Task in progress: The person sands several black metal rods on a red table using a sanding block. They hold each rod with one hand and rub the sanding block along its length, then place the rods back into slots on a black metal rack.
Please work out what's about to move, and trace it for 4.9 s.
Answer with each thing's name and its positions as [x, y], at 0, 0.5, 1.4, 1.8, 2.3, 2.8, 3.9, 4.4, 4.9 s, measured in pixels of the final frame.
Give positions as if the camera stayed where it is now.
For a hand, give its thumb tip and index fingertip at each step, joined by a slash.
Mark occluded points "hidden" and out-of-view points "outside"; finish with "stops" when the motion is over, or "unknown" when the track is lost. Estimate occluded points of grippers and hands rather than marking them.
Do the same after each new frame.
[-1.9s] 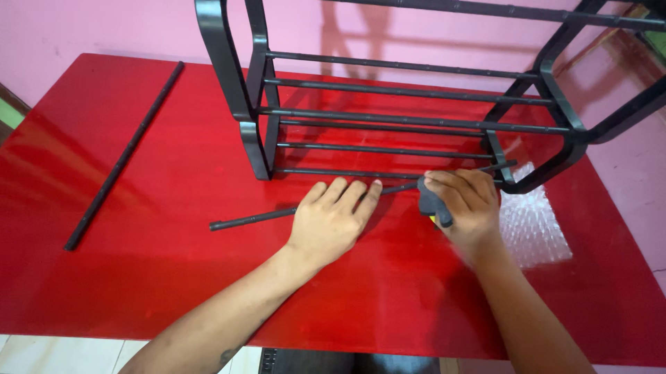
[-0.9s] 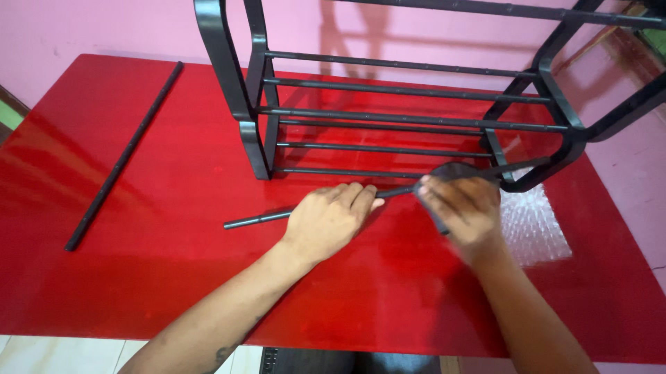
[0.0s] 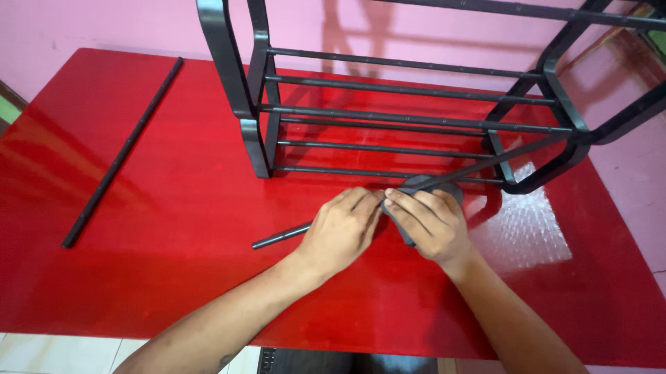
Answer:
gray and yellow cloth: [418, 197] [422, 193] [463, 222] [432, 225] [400, 220] [419, 214] [449, 201] [466, 190] [442, 207]
black metal rod: [404, 193] [413, 193] [463, 175] [388, 208] [392, 199] [381, 198] [357, 201] [364, 201] [349, 204]
left hand: [379, 212]/[380, 199] [385, 213]/[383, 203] [415, 249]/[426, 226] [377, 220]/[394, 192] [369, 211]/[364, 203] [366, 217]/[372, 192] [378, 204]/[371, 188] [382, 203]/[359, 205] [381, 206]/[365, 193]
right hand: [398, 214]/[390, 202] [400, 212]/[395, 204] [454, 208]/[477, 182] [425, 231]/[417, 211] [404, 221]/[399, 194] [421, 216]/[420, 181] [447, 196]/[442, 178] [458, 191]/[454, 184] [454, 202]/[449, 179]

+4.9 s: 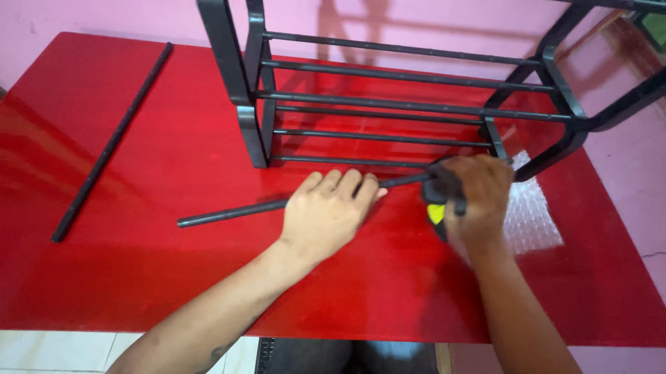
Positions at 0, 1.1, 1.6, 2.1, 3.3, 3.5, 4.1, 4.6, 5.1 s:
gray and yellow cloth: [442, 195] [448, 191] [444, 193] [436, 190] [446, 206] [449, 213] [427, 218] [392, 224] [406, 242]
black metal rod: [348, 192] [346, 186] [350, 187] [356, 191] [327, 181] [327, 192] [328, 204] stops
left hand: [381, 194]/[365, 181] [371, 190]/[342, 191] [374, 189]/[345, 188] [380, 192]/[354, 192] [348, 186]/[333, 175] [343, 198]/[328, 190] [372, 203]/[383, 172] [375, 208]/[379, 192] [385, 250]/[386, 199]
right hand: [454, 191]/[450, 167] [436, 178]/[438, 172] [435, 189]/[429, 178] [418, 201]/[410, 187] [458, 189]/[461, 168] [455, 186]/[467, 158] [456, 207]/[438, 156] [397, 223]/[407, 194] [436, 192]/[439, 183]

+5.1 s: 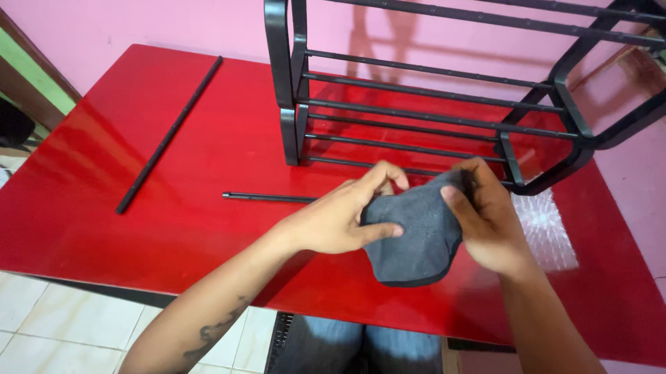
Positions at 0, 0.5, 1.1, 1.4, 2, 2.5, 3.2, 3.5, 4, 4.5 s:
gray and yellow cloth: [416, 231] [414, 216] [368, 264] [334, 257] [321, 253] [318, 255] [299, 278] [294, 276] [294, 267] [295, 250]
left hand: [397, 234]/[401, 190] [351, 215]/[362, 193] [301, 311]/[326, 263] [312, 306]/[337, 276] [326, 302]/[316, 257] [324, 328]/[315, 283] [279, 314]/[254, 300] [280, 321]/[264, 290] [265, 308]/[269, 292] [271, 248]/[258, 224]
right hand: [446, 189]/[448, 182] [477, 183]/[483, 156] [459, 298]/[438, 288] [385, 276]/[355, 274] [352, 223]/[331, 218] [364, 285]/[345, 270] [284, 245]/[285, 232] [268, 242]/[271, 233] [311, 313]/[313, 281] [310, 241]/[308, 224]

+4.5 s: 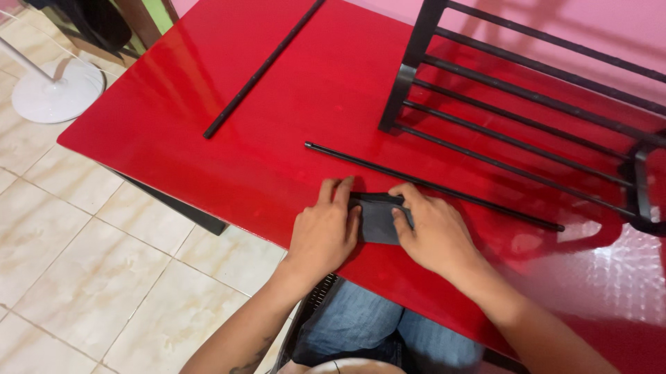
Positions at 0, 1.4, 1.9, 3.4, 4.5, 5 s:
gray and yellow cloth: [379, 218] [462, 195] [451, 184] [314, 91] [300, 76] [290, 75]
black metal rod: [430, 186] [350, 193] [332, 201] [279, 66] [252, 60] [249, 56]
left hand: [356, 209]/[348, 181] [388, 195]/[382, 189] [353, 204]/[350, 193] [270, 62]/[254, 45] [247, 67]/[239, 65] [245, 65]/[235, 66]
right hand: [396, 214]/[396, 195] [441, 177]/[441, 171] [436, 185]/[439, 167] [290, 59]/[306, 61] [277, 49]/[280, 26] [267, 54]/[265, 26]

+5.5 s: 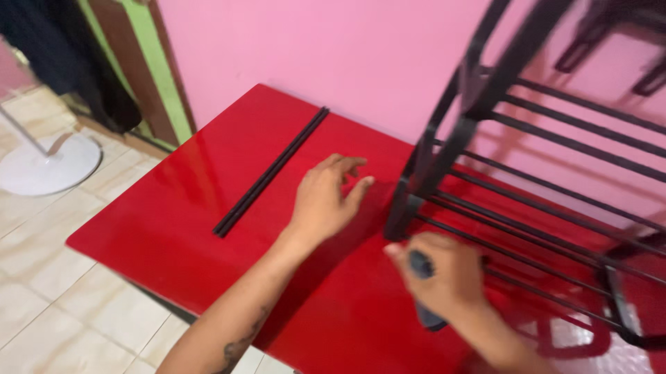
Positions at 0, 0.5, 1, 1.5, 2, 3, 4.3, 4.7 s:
gray and yellow cloth: [429, 286] outside outside outside outside outside [574, 358] [578, 354]
black metal rod: hidden outside outside outside outside outside [644, 355] [633, 352]
left hand: [369, 180]/[362, 161] [546, 111]/[494, 18] outside outside outside outside [511, 332]/[503, 328] [504, 325]/[494, 325]
right hand: [387, 245]/[415, 258] outside outside outside outside outside [564, 362]/[576, 340] [572, 357]/[593, 334]

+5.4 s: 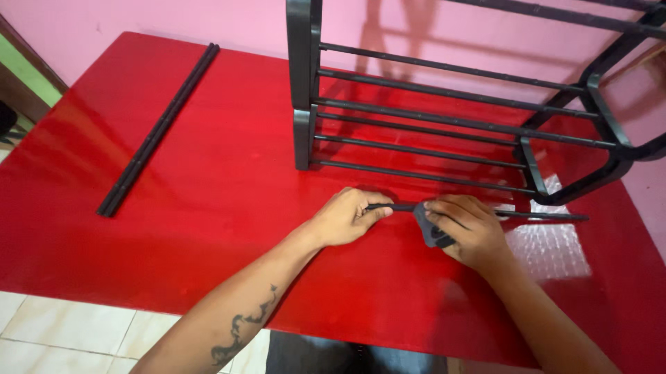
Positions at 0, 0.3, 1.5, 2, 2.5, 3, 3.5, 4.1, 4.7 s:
gray and yellow cloth: [435, 225] [423, 228] [425, 227] [416, 228] [422, 231] [440, 233] [451, 238] [424, 227] [415, 221]
black metal rod: [473, 212] [483, 220] [482, 222] [482, 222] [478, 218] [483, 226] [480, 232] [479, 220] [481, 212]
right hand: [433, 236]/[425, 215] [428, 239]/[419, 219] [434, 233]/[419, 212] [422, 232]/[407, 213] [420, 236]/[407, 217] [436, 233]/[424, 216] [451, 243]/[430, 219] [430, 232]/[410, 214] [418, 219]/[399, 200]

